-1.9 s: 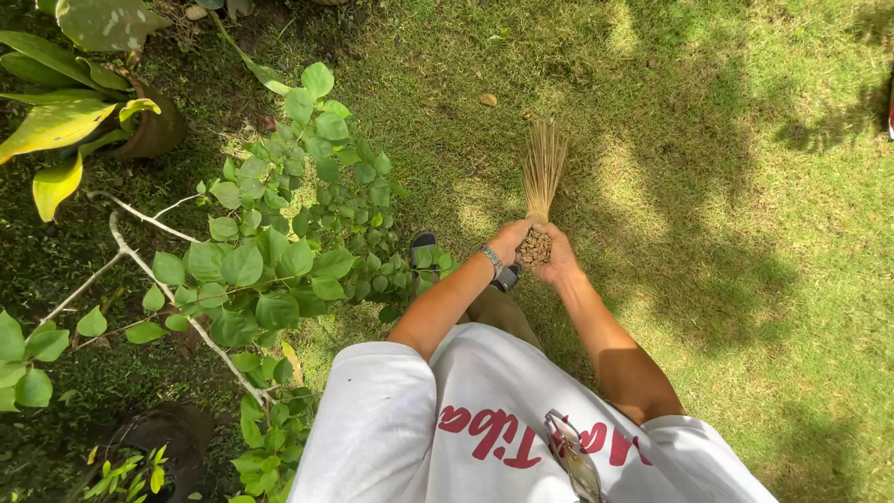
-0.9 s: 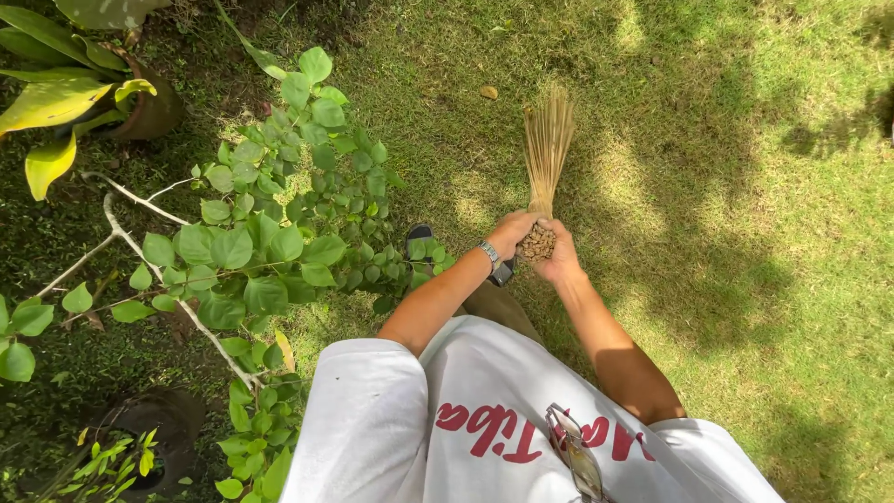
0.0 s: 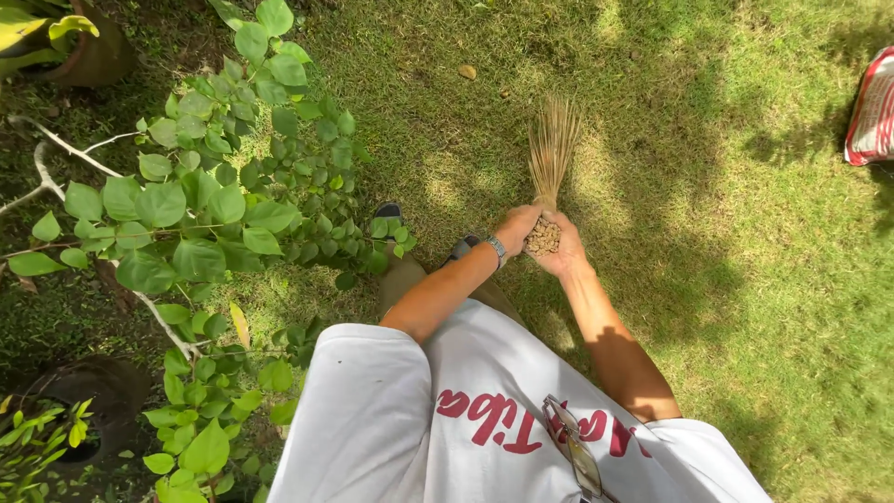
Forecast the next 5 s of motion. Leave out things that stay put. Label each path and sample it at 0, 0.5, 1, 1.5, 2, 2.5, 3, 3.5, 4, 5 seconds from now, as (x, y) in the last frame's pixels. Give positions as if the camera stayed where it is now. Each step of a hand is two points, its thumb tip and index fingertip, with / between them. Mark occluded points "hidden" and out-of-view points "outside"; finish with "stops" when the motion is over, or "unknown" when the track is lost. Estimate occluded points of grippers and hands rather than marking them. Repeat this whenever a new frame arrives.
stick broom: (549, 182) (585, 180) (569, 148) (604, 122) (617, 82) (658, 92) (635, 51) (654, 93) (670, 67) (680, 82)
left hand: (543, 203)/(548, 211) (577, 205)/(582, 215) (582, 193)/(580, 195) (608, 130)/(613, 135) (634, 105)/(640, 113) (660, 102)/(669, 112) (664, 91)/(659, 99) (664, 108)/(667, 121) (702, 118)/(682, 122) (697, 127)/(685, 133)
right hand: (547, 212)/(535, 209) (573, 211)/(562, 207) (581, 197)/(567, 194) (602, 128)/(589, 131) (637, 111)/(618, 116) (663, 102)/(648, 109) (681, 93)/(656, 99) (663, 108)/(647, 115) (703, 128)/(677, 128) (695, 133)/(674, 133)

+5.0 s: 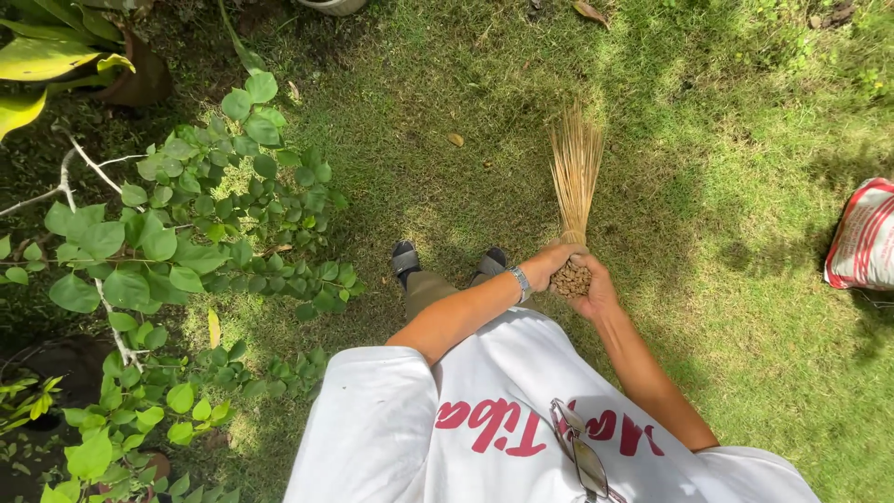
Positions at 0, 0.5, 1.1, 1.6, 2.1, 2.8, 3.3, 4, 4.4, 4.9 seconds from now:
stick broom: (574, 205) (568, 216) (575, 207) (597, 219) (589, 214) (614, 229) (613, 238) (584, 233) (598, 231) (541, 192)
left hand: (585, 247)/(581, 249) (582, 256)/(583, 261) (569, 223)/(573, 236) (614, 277)/(608, 263) (583, 241)/(587, 250) (605, 249)/(606, 265) (626, 297)/(624, 303) (603, 283)/(597, 284) (583, 253)/(584, 269) (544, 231)/(547, 235)
right hand: (575, 255)/(564, 249) (578, 264)/(565, 260) (567, 227)/(557, 228) (616, 284)/(598, 272) (581, 246)/(569, 244) (605, 252)/(596, 249) (618, 307)/(606, 292) (593, 296)/(576, 285) (576, 259)/(572, 253) (541, 241)/(534, 232)

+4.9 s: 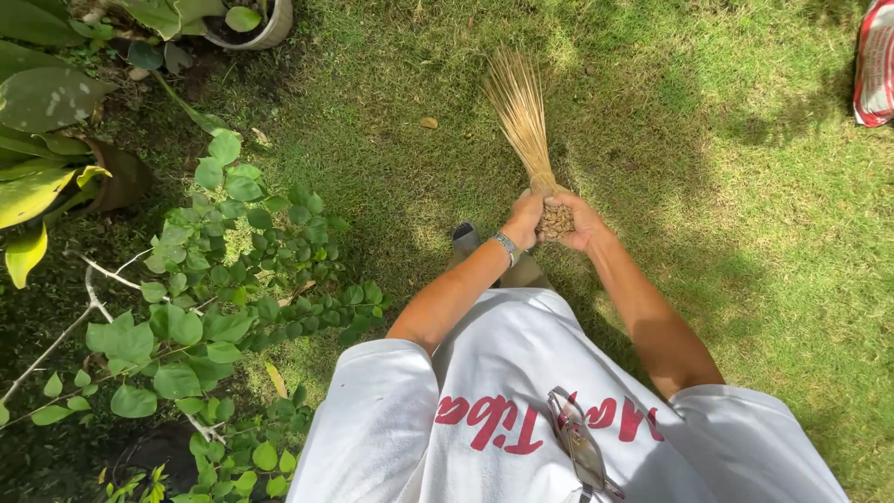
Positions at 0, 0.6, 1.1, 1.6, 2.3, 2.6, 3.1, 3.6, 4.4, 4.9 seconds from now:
stick broom: (532, 151) (625, 115) (612, 112) (676, 93) (688, 86) (643, 92) (640, 81) (632, 73) (656, 95) (612, 111)
left hand: (548, 188)/(553, 191) (629, 132)/(637, 141) (679, 139)/(676, 144) (674, 101)/(685, 112) (744, 115)/(740, 125) (655, 108)/(665, 115) (711, 113)/(688, 124) (644, 91)/(654, 103) (684, 112)/(688, 123) (658, 133)/(652, 135)
right hand: (548, 201)/(539, 194) (627, 135)/(614, 141) (693, 148)/(664, 151) (679, 105)/(665, 113) (753, 127)/(725, 133) (665, 108)/(650, 117) (720, 130)/(691, 132) (650, 97)/(638, 109) (678, 123)/(659, 127) (659, 144)/(637, 152)

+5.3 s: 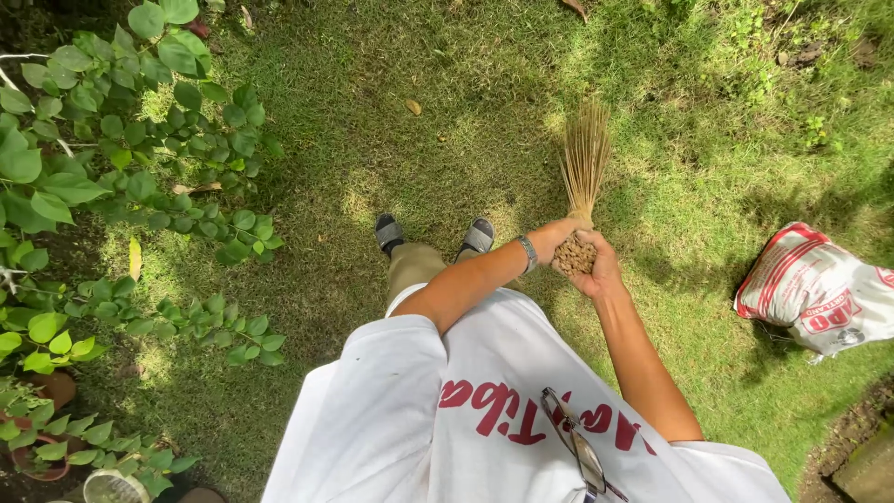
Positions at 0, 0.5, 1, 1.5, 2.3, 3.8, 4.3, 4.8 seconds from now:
stick broom: (581, 194) (519, 183) (580, 181) (541, 201) (507, 220) (528, 238) (529, 212) (515, 233)
left hand: (591, 222)/(592, 231) (552, 220)/(554, 228) (589, 209)/(592, 221) (584, 247)/(580, 255) (521, 274)/(518, 266) (553, 278)/(550, 271) (552, 213)/(563, 219) (569, 247)/(577, 250)
right hand: (581, 231)/(568, 227) (550, 233)/(535, 229) (582, 214)/(569, 215) (584, 262)/(564, 258) (517, 291)/(506, 274) (561, 287)/(544, 286) (560, 224)/(555, 232) (575, 266)/(558, 249)

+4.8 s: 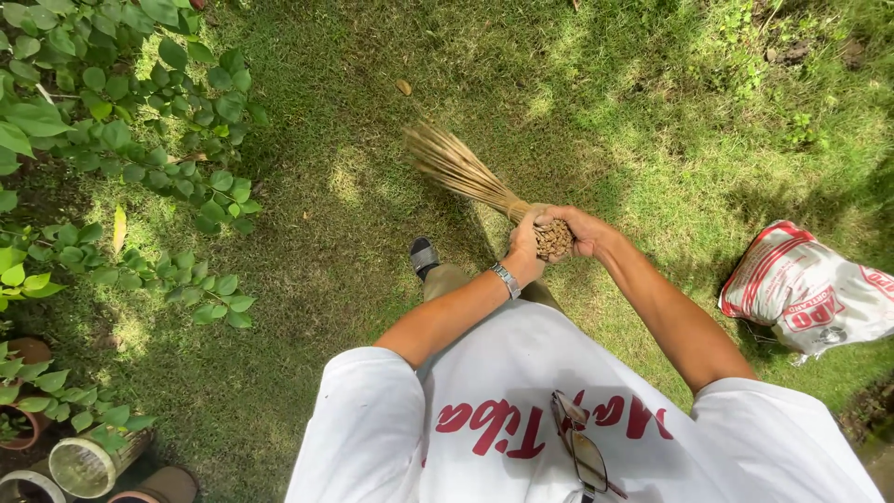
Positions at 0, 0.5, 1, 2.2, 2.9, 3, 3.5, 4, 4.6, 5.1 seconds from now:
stick broom: (485, 190) (511, 158) (480, 164) (544, 193) (580, 159) (575, 156) (647, 183) (597, 168) (664, 157) (596, 141)
left hand: (538, 207)/(547, 212) (536, 188)/(550, 196) (505, 177)/(514, 186) (567, 236)/(568, 238) (583, 191)/(591, 199) (582, 191)/(589, 194) (637, 210)/(643, 223) (607, 200)/(607, 202) (650, 178)/(655, 190) (627, 197)/(616, 193)
right hand: (540, 220)/(527, 207) (539, 202)/(539, 180) (504, 187)/(499, 191) (562, 248)/(549, 240) (577, 192)/(570, 196) (582, 198)/(572, 199) (637, 217)/(625, 215) (611, 199)/(599, 199) (647, 181)/(637, 183) (637, 206)/(618, 195)

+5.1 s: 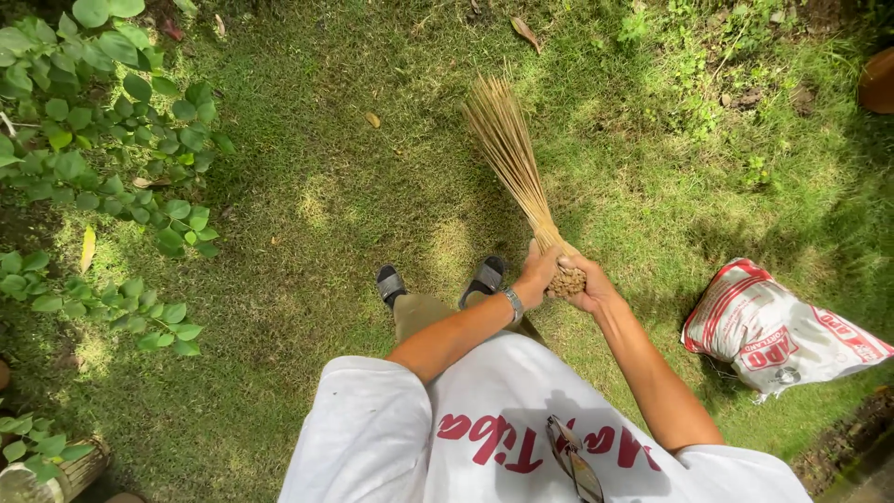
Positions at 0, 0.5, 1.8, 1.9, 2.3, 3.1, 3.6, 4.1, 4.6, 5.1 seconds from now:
stick broom: (528, 193) (578, 201) (519, 192) (517, 193) (526, 179) (457, 168) (494, 193) (438, 178) (466, 190) (424, 194)
left hand: (557, 247)/(551, 241) (577, 217)/(584, 229) (531, 224)/(534, 225) (532, 225)/(531, 228) (549, 224)/(548, 227) (481, 198)/(486, 207) (506, 218)/(514, 232) (460, 225)/(463, 228) (474, 235)/(477, 247) (450, 236)/(453, 242)
right hand: (562, 259)/(548, 245) (570, 220)/(561, 223) (523, 227)/(521, 221) (527, 234)/(520, 223) (542, 238)/(535, 227) (475, 207)/(472, 201) (492, 224)/(487, 228) (447, 234)/(442, 229) (453, 248)/(455, 241) (431, 249)/(428, 248)

